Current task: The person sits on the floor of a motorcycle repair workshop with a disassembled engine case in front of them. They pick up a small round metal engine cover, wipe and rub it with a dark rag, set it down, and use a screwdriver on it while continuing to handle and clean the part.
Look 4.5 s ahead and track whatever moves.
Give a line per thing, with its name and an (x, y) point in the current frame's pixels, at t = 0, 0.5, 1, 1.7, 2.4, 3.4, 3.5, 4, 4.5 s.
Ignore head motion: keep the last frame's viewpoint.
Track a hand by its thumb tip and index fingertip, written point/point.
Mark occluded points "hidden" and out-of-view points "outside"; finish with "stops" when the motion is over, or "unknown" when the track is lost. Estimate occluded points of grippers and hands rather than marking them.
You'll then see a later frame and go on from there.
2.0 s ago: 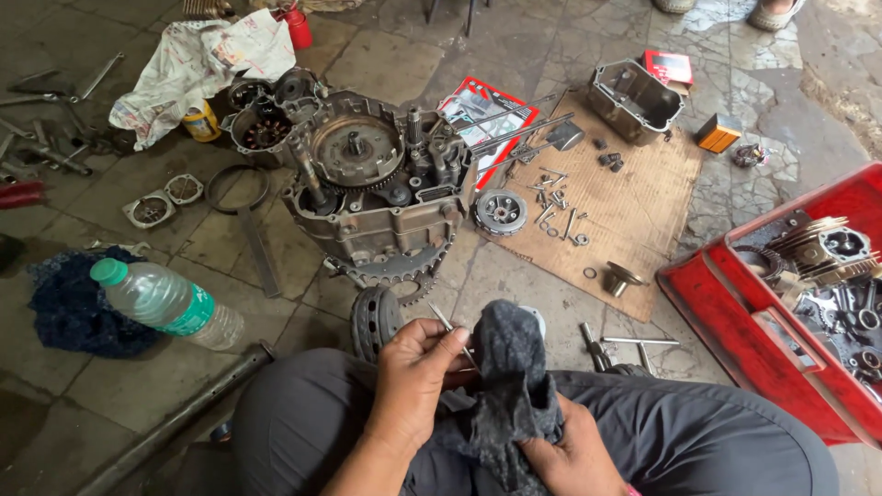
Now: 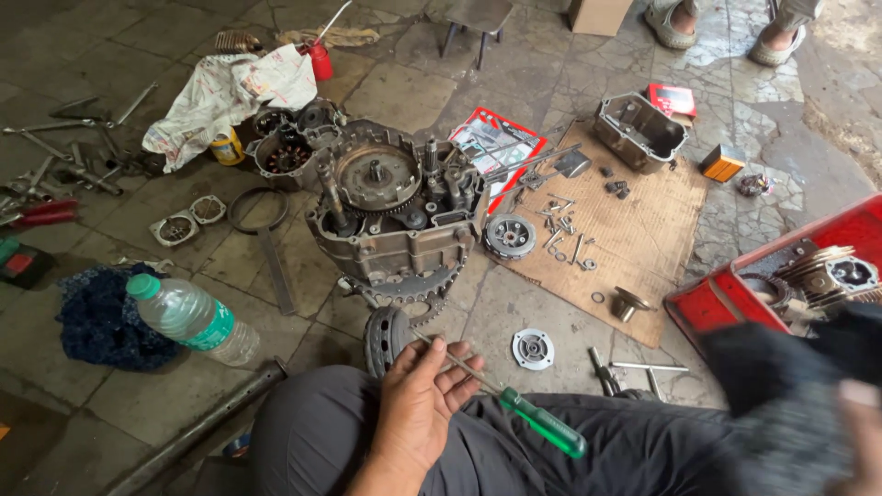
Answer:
green-handled screwdriver: (502, 395) (504, 394) (573, 356) (604, 365) (589, 361) (586, 360) (586, 361) (563, 344) (555, 333)
left hand: (438, 343)/(442, 343) (443, 340)/(448, 341) (516, 296)/(522, 298) (521, 368)/(515, 347) (535, 377)/(532, 352) (537, 374)/(525, 356) (537, 375)/(525, 355) (538, 374)/(519, 355) (559, 341)/(546, 326)

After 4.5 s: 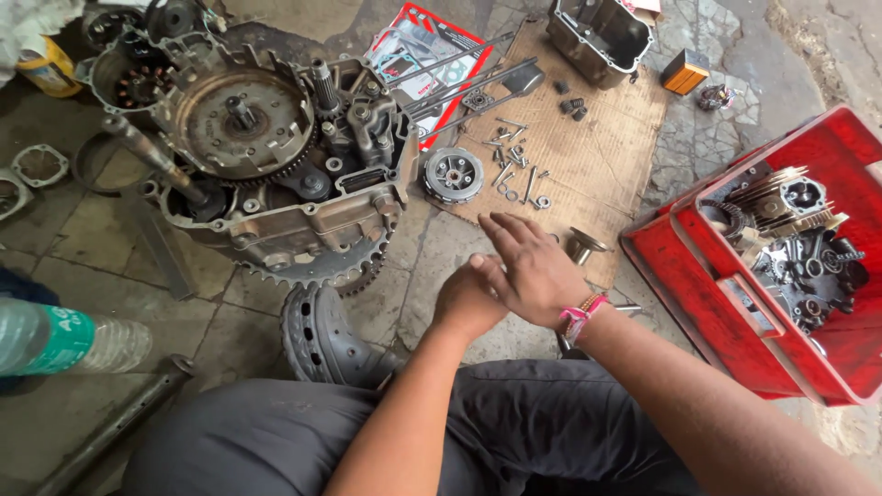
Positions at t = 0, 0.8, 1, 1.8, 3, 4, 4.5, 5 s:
green-handled screwdriver: (506, 281) (493, 263) (506, 272) (509, 278) (516, 277) stops
metal hammer: hidden hidden hidden (638, 304) (643, 260) (598, 291) (599, 288) (576, 315)
left hand: (511, 288)/(497, 272) (500, 281)/(489, 257) (513, 284)/(507, 260) (519, 290)/(513, 265) (521, 292)/(516, 270) (522, 292)/(515, 273) (521, 291)/(517, 265) (522, 288)/(520, 264)
right hand: (476, 263)/(486, 215) (616, 315)/(625, 319) (621, 363)/(607, 350) (622, 303)/(618, 293) (613, 275)/(613, 286) (606, 273)/(608, 286) (580, 301)/(582, 300) (582, 298)/(576, 304)

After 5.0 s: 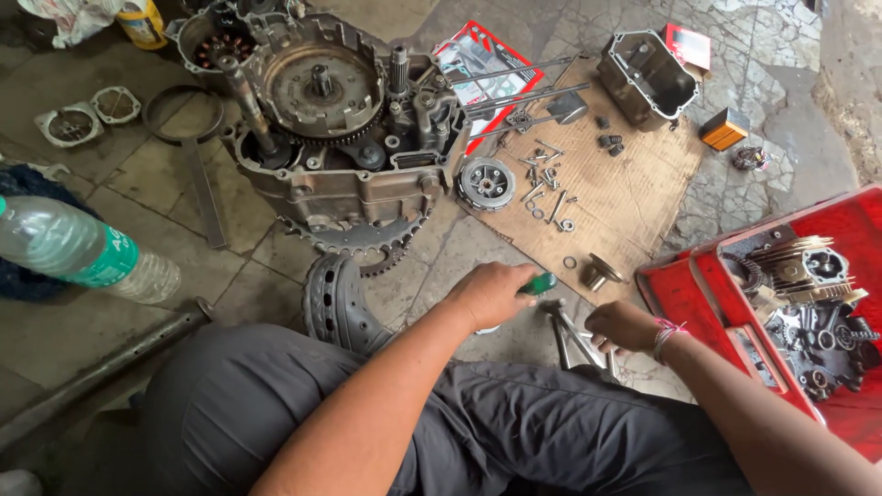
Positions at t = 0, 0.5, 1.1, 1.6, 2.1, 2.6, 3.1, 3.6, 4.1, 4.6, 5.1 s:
green-handled screwdriver: (531, 287) (535, 304) (553, 311) (566, 320) (561, 307) (553, 306) (555, 310) (556, 309) (544, 300) (532, 292) (519, 283)
left hand: (534, 301)/(536, 277) (520, 317)/(516, 292) (475, 303)/(479, 292) (473, 312)/(479, 294) (475, 315)/(479, 293) (474, 319)/(488, 304) (473, 318)/(489, 304) (473, 318)/(490, 303) (475, 317)/(485, 300) (520, 293)/(514, 284) (530, 294)/(526, 274)
right hand: (590, 325)/(584, 330) (535, 301)/(547, 299) (561, 321)/(562, 314) (574, 323)/(571, 320) (578, 318)/(576, 309) (565, 318)/(559, 304) (567, 322)/(561, 308) (567, 322)/(561, 307) (491, 285)/(494, 272) (498, 235)/(502, 208) (572, 340)/(582, 328)

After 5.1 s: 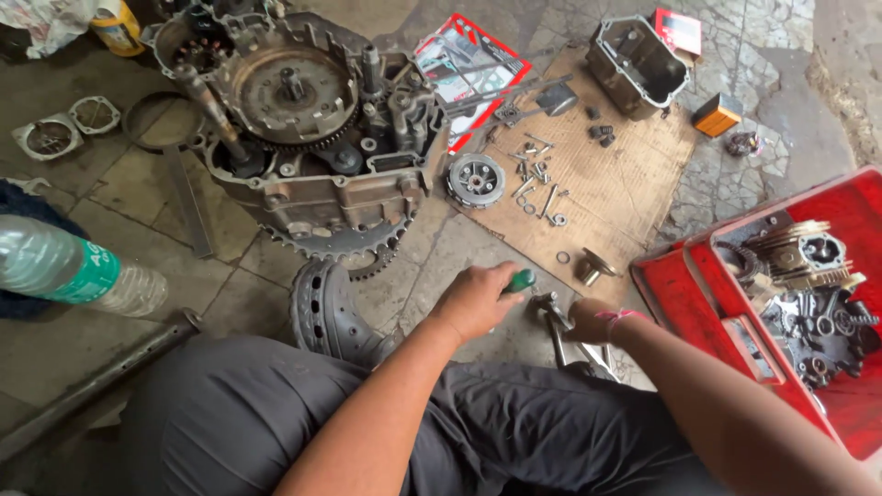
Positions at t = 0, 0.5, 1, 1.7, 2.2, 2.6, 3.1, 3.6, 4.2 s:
metal hammer: (575, 339) (638, 276) (670, 313) (651, 300) (603, 317) (631, 296) (597, 330) (603, 337) (603, 337)
left hand: (524, 296)/(520, 276) (522, 297)/(518, 272) (524, 299)/(520, 276) (526, 303)/(525, 278) (522, 302)/(520, 277) (525, 302)/(522, 279) (525, 302)/(522, 278) (527, 300)/(521, 281) (468, 305)/(466, 297)
right hand: (570, 339)/(579, 326) (619, 263)/(616, 250) (636, 300)/(628, 291) (628, 297)/(621, 299) (588, 308)/(596, 318) (610, 297)/(605, 304) (582, 322)/(590, 335) (550, 274)/(546, 250) (514, 310)/(532, 302)

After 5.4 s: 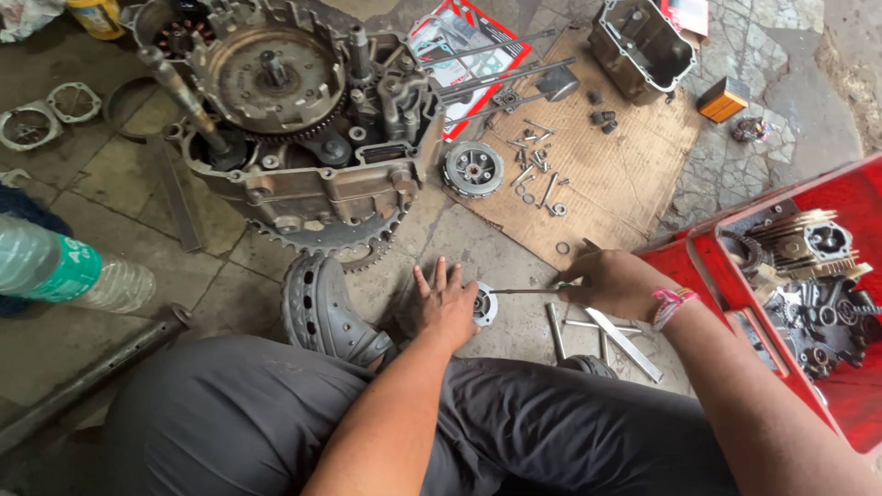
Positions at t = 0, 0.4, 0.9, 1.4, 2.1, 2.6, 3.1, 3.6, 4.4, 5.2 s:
green-handled screwdriver: (549, 289) (546, 303) (542, 295) (539, 296) (519, 293) (506, 284) (493, 274) (498, 281) stops
metal hammer: (617, 339) (617, 339) (617, 339) (617, 339) (617, 339) (617, 339) (617, 339) (611, 330) (607, 323) (593, 312)
small round silver engine cover: (480, 303) (480, 303) (475, 304) (474, 306) (471, 306) (478, 324) stops
left hand: (477, 330)/(469, 290) (481, 333)/(465, 285) (467, 320)/(467, 287) (467, 326)/(473, 287) (462, 329)/(468, 296) (507, 298)/(490, 281) (505, 288)/(495, 268) (508, 292)/(499, 273) stops
right hand: (564, 296)/(562, 286) (551, 307)/(555, 302) (550, 302)/(554, 296) (545, 303)/(548, 299) (528, 296)/(539, 295) (461, 236)/(482, 199) (607, 319)/(615, 303) (609, 348)/(615, 335) (595, 307)/(601, 301) (600, 309)/(606, 304)

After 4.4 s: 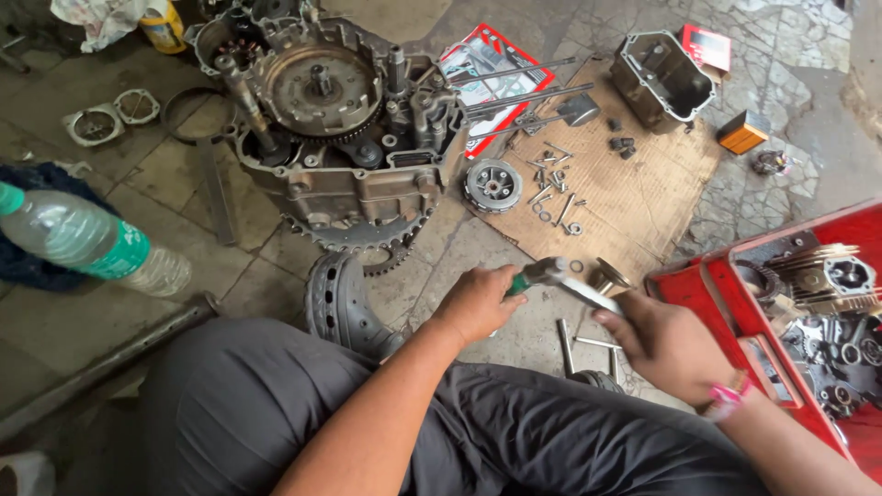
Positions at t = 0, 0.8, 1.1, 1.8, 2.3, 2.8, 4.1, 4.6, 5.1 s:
green-handled screwdriver: (515, 287) (520, 283) (520, 281) (520, 284) (515, 286) (507, 294) (572, 292) (565, 292) (564, 290)
metal hammer: (606, 304) (603, 308) (605, 308) (634, 323) (637, 370) stops
left hand: (527, 297)/(519, 280) (530, 297)/(520, 281) (526, 298)/(516, 283) (529, 297)/(519, 283) (527, 298)/(520, 283) (480, 315)/(480, 289) (473, 305)/(477, 298) (478, 313)/(489, 314) (476, 328)/(478, 306)
right hand: (610, 313)/(617, 309) (615, 315)/(621, 312) (619, 315)/(620, 311) (628, 338)/(645, 358) (642, 345)/(634, 333) (506, 289)/(528, 282) (593, 273)/(601, 282) (581, 301)/(588, 306) (576, 303)/(589, 313)

